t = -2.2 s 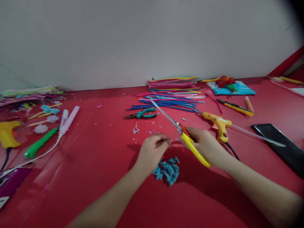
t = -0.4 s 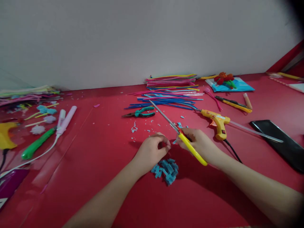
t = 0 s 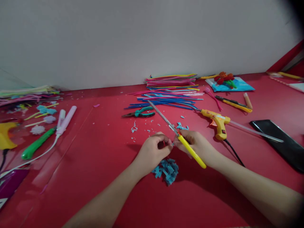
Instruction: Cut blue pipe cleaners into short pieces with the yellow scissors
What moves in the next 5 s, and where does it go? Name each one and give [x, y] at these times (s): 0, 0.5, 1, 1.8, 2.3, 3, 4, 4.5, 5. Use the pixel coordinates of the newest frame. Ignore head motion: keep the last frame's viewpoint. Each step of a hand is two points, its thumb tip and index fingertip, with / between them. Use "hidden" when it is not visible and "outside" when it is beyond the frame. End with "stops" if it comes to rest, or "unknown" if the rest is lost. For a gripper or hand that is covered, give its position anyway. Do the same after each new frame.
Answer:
short blue pipe cleaner piece: [173, 143] [173, 141] [153, 124] [148, 122] [147, 121] [152, 124] [169, 137] [149, 122] [148, 122]
left hand: [156, 145]/[155, 147] [158, 144]/[156, 143] [139, 128]/[139, 128] [135, 128]/[135, 127] [135, 127]/[135, 125] [138, 128]/[139, 127] [154, 140]/[154, 139] [136, 129]/[137, 128] [135, 129]/[137, 128]

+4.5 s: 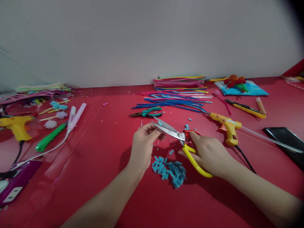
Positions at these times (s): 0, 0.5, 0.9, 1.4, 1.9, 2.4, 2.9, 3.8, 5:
yellow-handled scissors: [183, 139] [183, 139] [184, 139] [184, 138] [195, 129] [188, 137] [181, 140] [182, 141] [195, 127]
short blue pipe cleaner piece: [159, 124] [158, 123] [158, 122] [171, 134] [185, 147] [179, 138] [158, 123] hidden [181, 141]
left hand: [145, 130]/[146, 129] [145, 130]/[146, 128] [146, 129]/[147, 128] [145, 128]/[147, 126] [168, 147]/[172, 150] [162, 141]/[162, 141] [143, 128]/[144, 126] [143, 128]/[143, 126] [163, 141]/[166, 144]
right hand: [168, 150]/[176, 144] [169, 148]/[176, 144] [169, 148]/[177, 145] [170, 147]/[179, 144] [170, 144]/[169, 142] [168, 147]/[174, 146] [166, 150]/[173, 146] [168, 150]/[175, 148] [170, 140]/[168, 140]

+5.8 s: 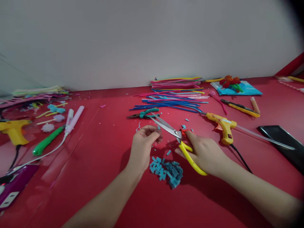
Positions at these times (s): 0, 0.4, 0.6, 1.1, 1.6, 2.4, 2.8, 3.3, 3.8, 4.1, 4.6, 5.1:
yellow-handled scissors: [180, 137] [177, 140] [177, 140] [177, 140] [177, 140] [184, 136] [196, 125] [190, 127] [190, 129] [184, 138] [178, 141] [179, 139]
short blue pipe cleaner piece: [159, 128] hidden hidden hidden hidden [169, 136] [180, 146] [180, 145] [179, 145] [163, 129] [159, 127] [155, 126]
left hand: [144, 132]/[142, 132] [138, 130]/[139, 129] [138, 130]/[139, 129] [138, 130]/[139, 129] [138, 129]/[139, 129] [153, 138]/[152, 138] [163, 149]/[162, 150] [158, 139]/[160, 148] [163, 146]/[162, 147] [147, 132]/[146, 132] [140, 130]/[140, 128] [140, 129]/[141, 128]
right hand: [163, 149]/[171, 143] [161, 151]/[170, 146] [161, 151]/[170, 147] [162, 151]/[171, 148] [162, 150]/[171, 148] [164, 143]/[166, 144] [169, 136]/[176, 140] [166, 138]/[169, 145] [165, 139]/[167, 143] [164, 150]/[172, 144] [164, 151]/[171, 149] [165, 148]/[173, 149]

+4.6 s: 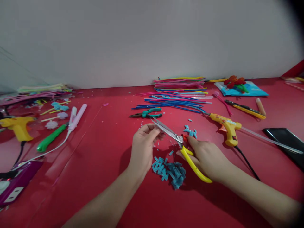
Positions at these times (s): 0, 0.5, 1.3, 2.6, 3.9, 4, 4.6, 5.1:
yellow-handled scissors: [182, 142] [183, 140] [199, 129] [189, 141] [183, 139] stops
short blue pipe cleaner piece: [163, 127] [159, 126] [190, 138] hidden hidden hidden hidden hidden
short blue pipe cleaner piece: [171, 153] [171, 153] hidden [182, 153] [159, 123] [159, 123] [158, 123] [161, 125]
left hand: [143, 130]/[144, 128] [143, 129]/[145, 128] [160, 144]/[163, 146] [164, 150]/[165, 150] [144, 128]/[146, 127] stops
right hand: [167, 151]/[174, 150] [168, 148]/[176, 150] [177, 137]/[178, 138] [168, 148]/[170, 150] [169, 149]/[176, 145] stops

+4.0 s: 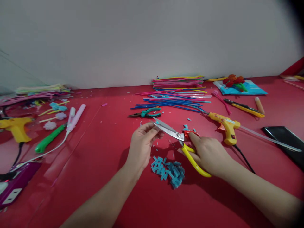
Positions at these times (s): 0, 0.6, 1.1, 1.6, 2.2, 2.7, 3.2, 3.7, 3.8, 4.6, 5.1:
yellow-handled scissors: [182, 139] [183, 139] [183, 139] [185, 137] [191, 140] [184, 138] [183, 139] [184, 139] [184, 139] [191, 136] [192, 132]
short blue pipe cleaner piece: [157, 123] [157, 123] [159, 124] [162, 126] [183, 148] [167, 131] [158, 124] [158, 123] [158, 123] [172, 135] [185, 150]
left hand: [142, 128]/[144, 127] [143, 127]/[144, 126] [142, 127]/[144, 126] [147, 130]/[147, 129] [167, 150]/[165, 149] [152, 133]/[152, 134] [144, 129]/[145, 128] [144, 130]/[145, 127] [144, 130]/[145, 127] [156, 137]/[157, 139] [167, 151]/[167, 150]
right hand: [168, 148]/[175, 144] [168, 148]/[176, 145] [169, 147]/[176, 144] [168, 145]/[174, 145] [168, 148]/[171, 147] [166, 150]/[172, 144] [167, 148]/[175, 144] [169, 148]/[177, 145] [169, 148]/[177, 145] [169, 143]/[171, 144] [169, 146]/[170, 148]

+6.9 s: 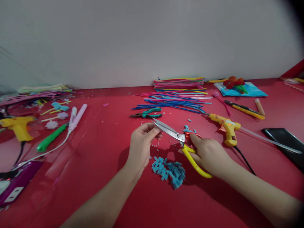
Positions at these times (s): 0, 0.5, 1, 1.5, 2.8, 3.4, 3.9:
yellow-handled scissors: [183, 140] [186, 139] [193, 133] [187, 139] [184, 139] [194, 136] [194, 134]
short blue pipe cleaner piece: [162, 127] [165, 128] [185, 149] [169, 133] hidden [180, 145] [184, 149]
left hand: [143, 128]/[144, 128] [150, 131]/[150, 131] [168, 149]/[170, 151] [154, 135]/[156, 135] [145, 130]/[146, 127] [162, 145]/[162, 146] [163, 141]/[167, 149]
right hand: [169, 148]/[177, 146] [168, 146]/[174, 145] [169, 146]/[171, 147] [167, 149]/[175, 144] [170, 147]/[178, 145] [169, 143]/[170, 143] [171, 146]/[171, 146]

